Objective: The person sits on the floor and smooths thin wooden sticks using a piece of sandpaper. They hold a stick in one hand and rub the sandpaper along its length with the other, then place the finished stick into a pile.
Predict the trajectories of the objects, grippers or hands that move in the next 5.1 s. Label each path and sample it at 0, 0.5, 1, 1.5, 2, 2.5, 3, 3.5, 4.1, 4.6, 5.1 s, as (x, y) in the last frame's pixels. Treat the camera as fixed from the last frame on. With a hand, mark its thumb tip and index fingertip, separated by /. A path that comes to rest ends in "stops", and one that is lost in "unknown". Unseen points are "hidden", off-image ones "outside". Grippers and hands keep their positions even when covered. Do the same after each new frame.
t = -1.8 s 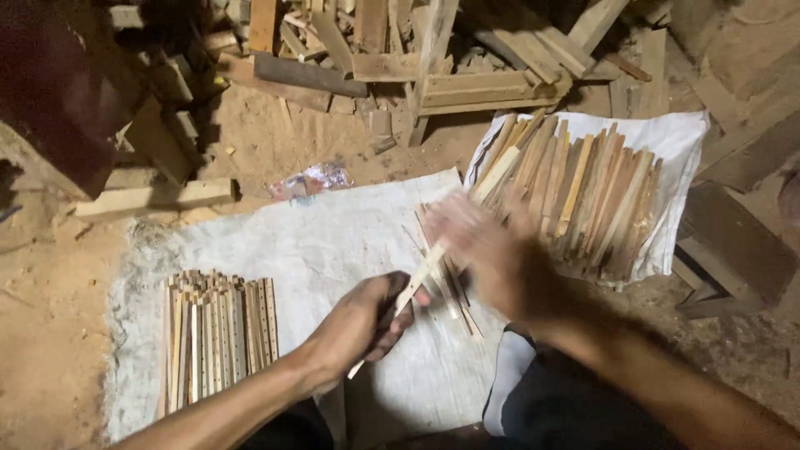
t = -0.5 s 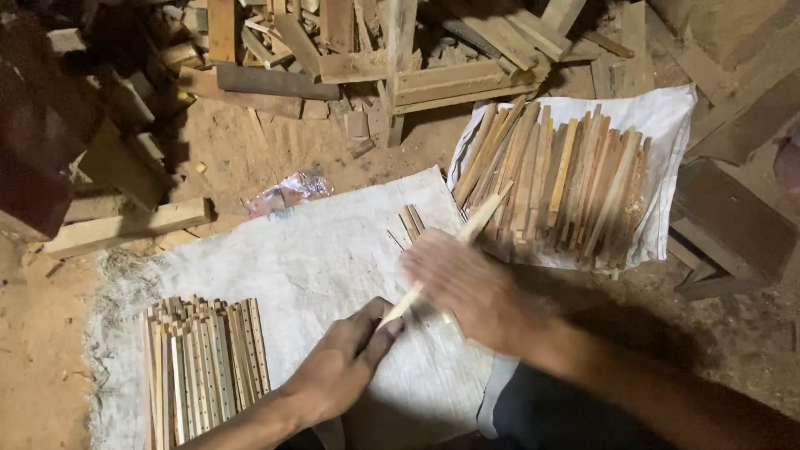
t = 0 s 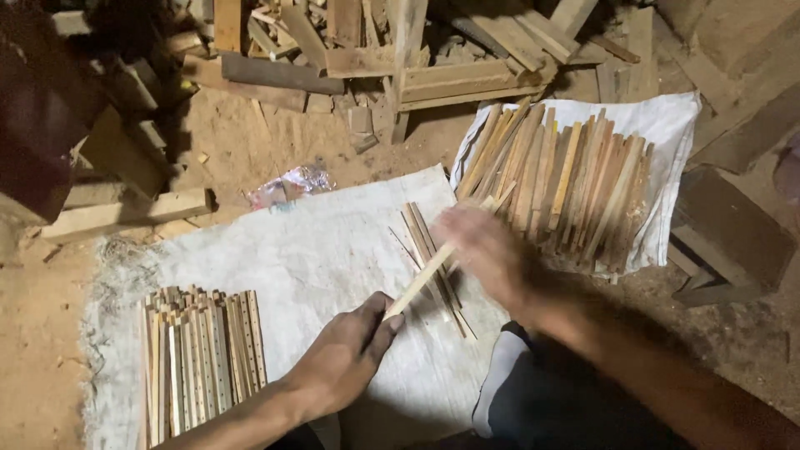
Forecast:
small brown sandpaper piece: (460, 217) (480, 218) (459, 230) (438, 243) (426, 252) (427, 251) (428, 250) (429, 250) (457, 218) (482, 202) (485, 210)
left hand: (397, 321)/(388, 332) (403, 326)/(392, 334) (409, 316)/(409, 316) (398, 302)/(407, 325) (402, 306)/(401, 330) (405, 312)/(395, 330) (407, 311)/(402, 319) (401, 310)/(394, 311) (404, 306)/(400, 309) (396, 298)/(393, 306) (396, 306)/(397, 306)
right hand: (455, 252)/(434, 234) (479, 228)/(460, 208) (468, 243)/(453, 220) (451, 265)/(426, 246) (446, 279)/(414, 259) (477, 235)/(457, 206) (474, 240)/(459, 210) (444, 281)/(417, 254) (461, 249)/(441, 228) (476, 232)/(458, 204) (475, 247)/(462, 210)

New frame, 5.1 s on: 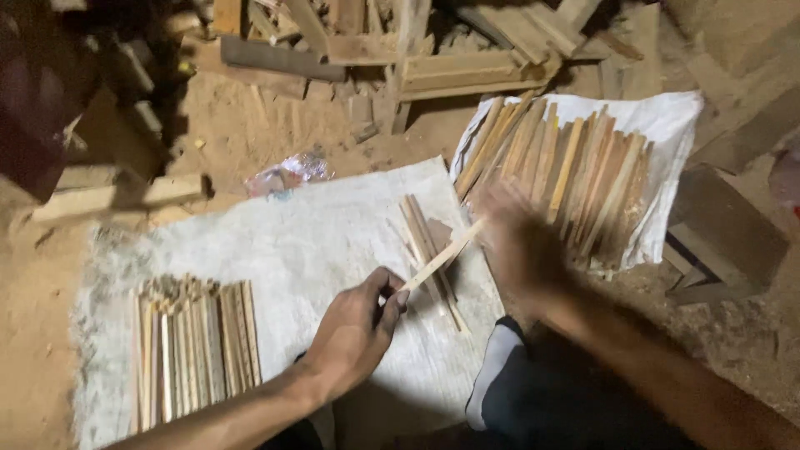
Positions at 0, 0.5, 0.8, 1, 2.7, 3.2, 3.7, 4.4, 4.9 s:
thin pale wooden stick with holes: (445, 255) (453, 245) (438, 242) (436, 253) (464, 231) (467, 237) (462, 242) (454, 242) (453, 240)
small brown sandpaper piece: (490, 204) (492, 213) (494, 218) hidden (443, 241) (435, 240) (431, 241) (519, 178) (516, 180)
left hand: (399, 296)/(399, 296) (397, 292)/(396, 284) (385, 287)/(381, 281) (336, 289)/(373, 254) (410, 285)/(408, 316) (415, 292)/(411, 315) (414, 301)/(402, 306) (409, 296)/(395, 307) (410, 291)/(405, 300)
right hand: (478, 241)/(468, 204) (438, 267)/(420, 245) (490, 230)/(477, 194) (488, 250)/(478, 238) (491, 236)/(442, 220) (457, 272)/(424, 255) (458, 278)/(414, 265) (514, 204)/(499, 179) (502, 206)/(490, 180)

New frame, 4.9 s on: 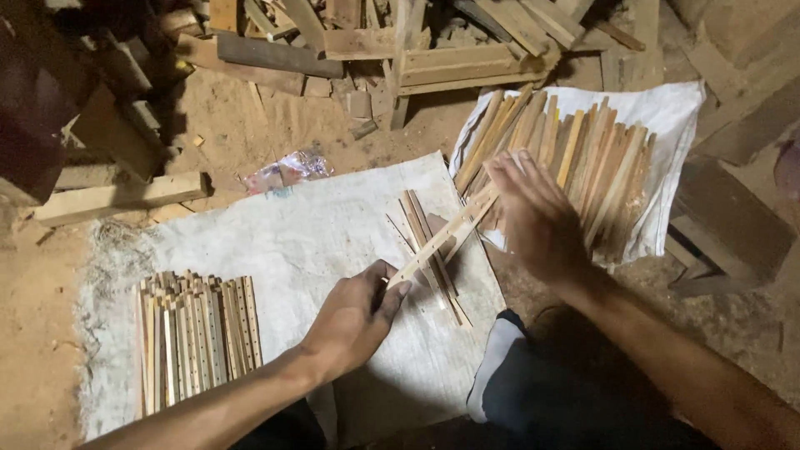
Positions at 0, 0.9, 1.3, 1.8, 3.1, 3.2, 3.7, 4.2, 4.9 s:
thin pale wooden stick with holes: (445, 235) (443, 229) (450, 230) (449, 229) (464, 228) (457, 220) (453, 220) (452, 219) (439, 234)
small brown sandpaper piece: (506, 171) (501, 168) (465, 197) (456, 206) (425, 239) (421, 233) (429, 222) (450, 199) (473, 219)
left hand: (404, 288)/(400, 297) (394, 292)/(390, 295) (394, 298)/(391, 295) (400, 283)/(401, 299) (402, 278)/(404, 303) (401, 275)/(401, 299) (402, 284)/(396, 279) (403, 281)/(400, 281) (392, 282)/(388, 277)
right hand: (493, 199)/(480, 173) (494, 189)/(476, 172) (462, 220)/(447, 201) (451, 237)/(439, 215) (441, 260)/(421, 242) (449, 256)/(412, 241) (442, 250)/(419, 233) (462, 219)/(438, 206) (476, 219)/(454, 199)

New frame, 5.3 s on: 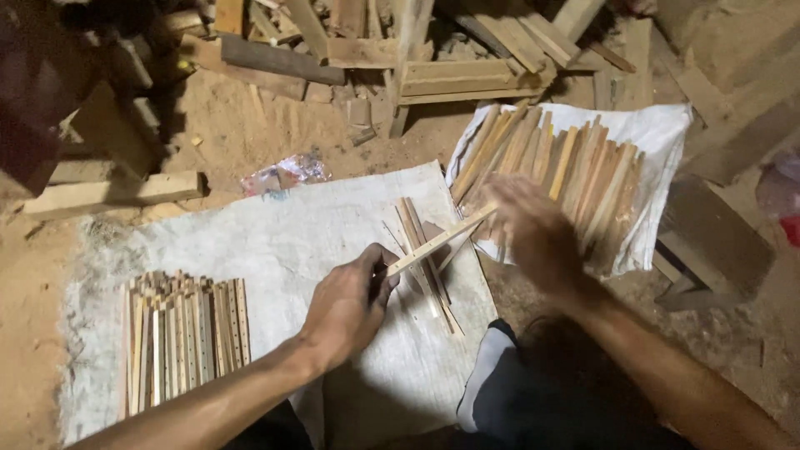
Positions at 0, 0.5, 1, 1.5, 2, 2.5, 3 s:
thin pale wooden stick with holes: (450, 235) (446, 204) (403, 208) (250, 305) (168, 378) (162, 352) (211, 333)
small brown sandpaper piece: (506, 200) (551, 181) (448, 195) (266, 277) (180, 378) (219, 342) (378, 294)
left hand: (393, 283)/(391, 279) (386, 265)/(389, 258) (347, 269)/(362, 262) (236, 359)/(234, 344) (192, 441)/(173, 422) (196, 384)/(187, 370) (345, 308)/(346, 303)
right hand: (506, 218)/(479, 191) (561, 182)/(552, 175) (464, 183)/(465, 189) (271, 267)/(279, 270) (180, 365)/(182, 355) (219, 328)/(233, 321) (383, 285)/(382, 285)

